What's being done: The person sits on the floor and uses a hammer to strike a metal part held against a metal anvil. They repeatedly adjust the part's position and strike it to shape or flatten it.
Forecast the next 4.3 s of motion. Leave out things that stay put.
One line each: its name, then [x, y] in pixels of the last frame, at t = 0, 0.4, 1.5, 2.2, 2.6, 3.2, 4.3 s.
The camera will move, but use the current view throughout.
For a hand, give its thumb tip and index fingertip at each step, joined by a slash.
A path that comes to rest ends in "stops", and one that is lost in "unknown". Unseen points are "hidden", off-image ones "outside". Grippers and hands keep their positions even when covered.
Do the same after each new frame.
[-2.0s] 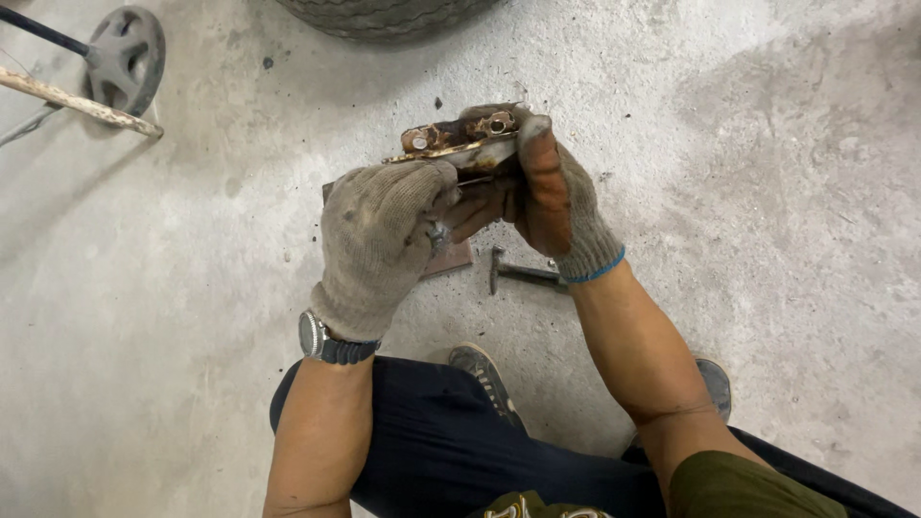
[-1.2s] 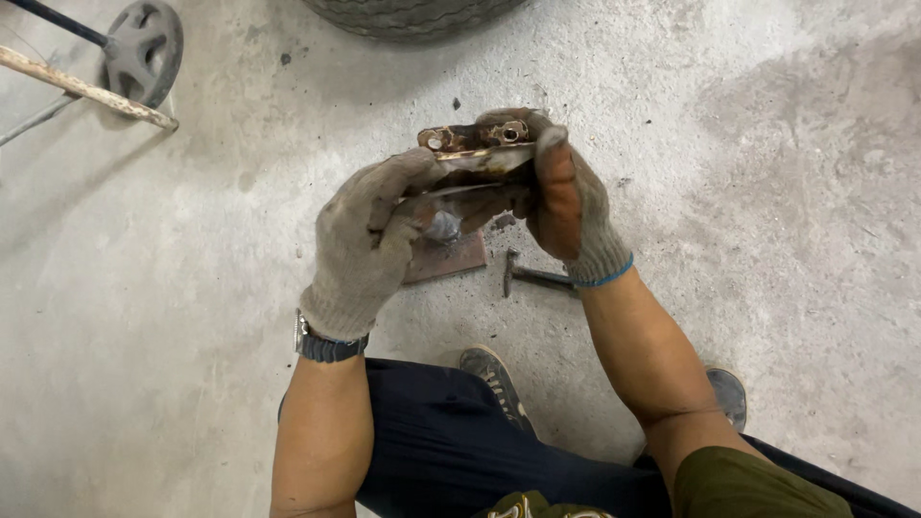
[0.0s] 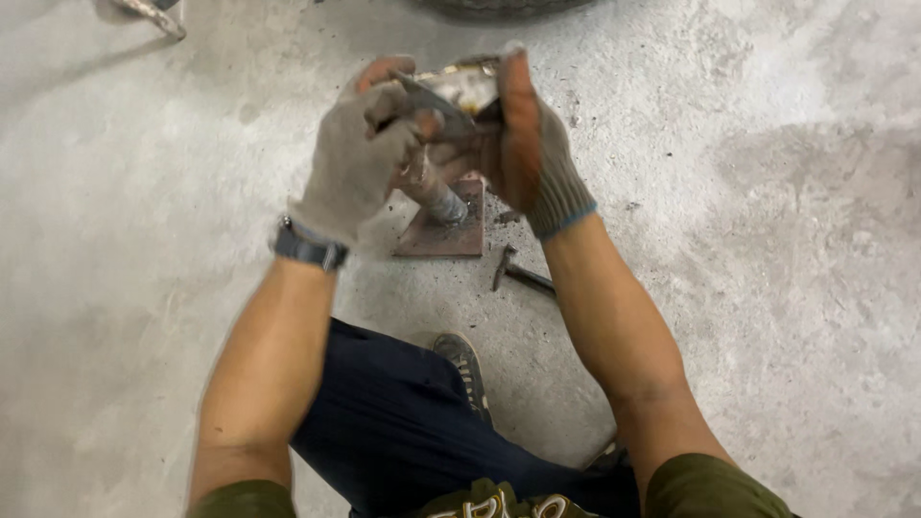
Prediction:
rusty metal bracket: [458, 92] [405, 114] [392, 130] [401, 138] [396, 143] [389, 134] [386, 142]
green-handled hammer: [544, 285] [544, 285] [504, 192] [462, 135] [462, 166] [369, 129] [426, 157]
small triangular sheet metal piece: [436, 105] [388, 124] [394, 149] [401, 158] [395, 164] hidden [387, 162]
left hand: [419, 124]/[428, 126] [390, 138]/[380, 126] [387, 163]/[373, 137] [386, 173]/[378, 145] [381, 175]/[375, 141] [399, 171]/[377, 145] [395, 176]/[370, 154]
right hand: [524, 49]/[456, 80] [440, 74]/[435, 105] [472, 185]/[490, 187] [434, 135]/[463, 136] [449, 161]/[473, 162] [383, 150]/[399, 119] [435, 172]/[456, 144]

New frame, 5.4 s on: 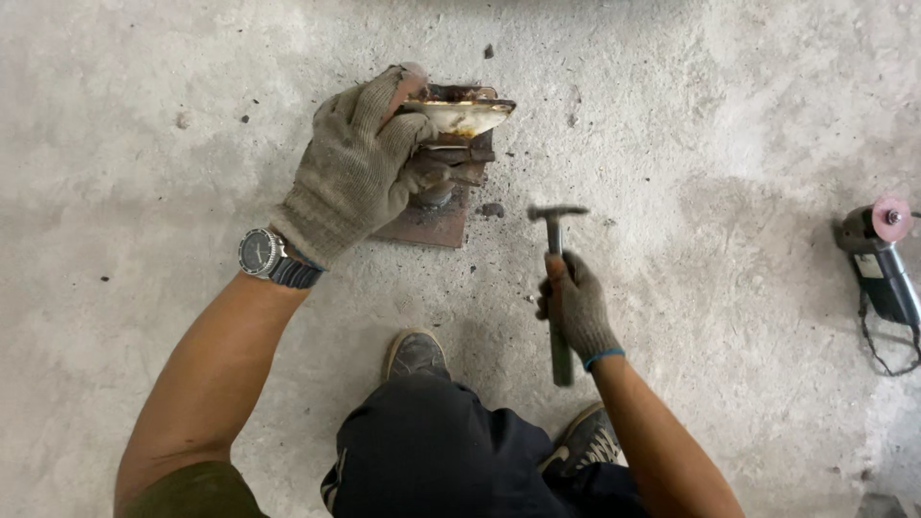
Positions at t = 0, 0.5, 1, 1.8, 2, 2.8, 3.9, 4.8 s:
rusty metal bracket: [458, 121] [461, 125] [462, 120] [457, 117] [460, 125] [461, 148] [512, 108] [589, 134]
green-handled hammer: [557, 281] [544, 322] [541, 290] stops
small triangular sheet metal piece: [448, 147] [444, 150] [450, 144] [452, 149] [454, 155] [468, 163] [471, 126] [512, 113]
left hand: [428, 165]/[421, 127] [432, 183]/[433, 119] [444, 177]/[434, 134] [452, 173]/[435, 102] [434, 164]/[432, 112] [479, 222]/[445, 154] [428, 122]/[443, 81] [480, 111]/[396, 32]
right hand: [551, 259]/[548, 255] [539, 298]/[557, 283] [471, 180]/[529, 79] [475, 166]/[515, 82] [483, 169]/[517, 91] [495, 175]/[529, 107] [506, 181]/[563, 126] [513, 179]/[560, 139]

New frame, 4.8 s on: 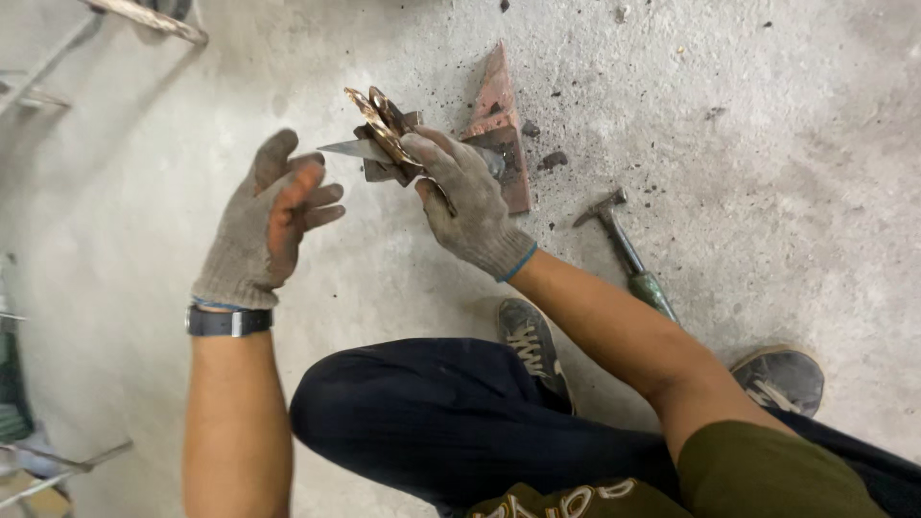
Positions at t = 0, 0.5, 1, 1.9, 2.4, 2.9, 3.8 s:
rusty metal bracket: [386, 134] [382, 136] [376, 133] [364, 142] [367, 134] [364, 132] [630, 156]
small triangular sheet metal piece: [354, 148] [334, 148] [336, 125] hidden hidden hidden [388, 144]
left hand: [306, 170]/[287, 140] [337, 137]/[348, 140] [352, 134]/[354, 149] [353, 114]/[353, 119] [360, 117]/[355, 122] [331, 97]/[336, 117] [359, 150]/[354, 144]
right hand: [426, 185]/[409, 140] [425, 185]/[393, 155] [430, 146]/[413, 116] [349, 132]/[365, 115] [353, 153]/[368, 108] [366, 156]/[373, 102] [525, 188]/[520, 173]

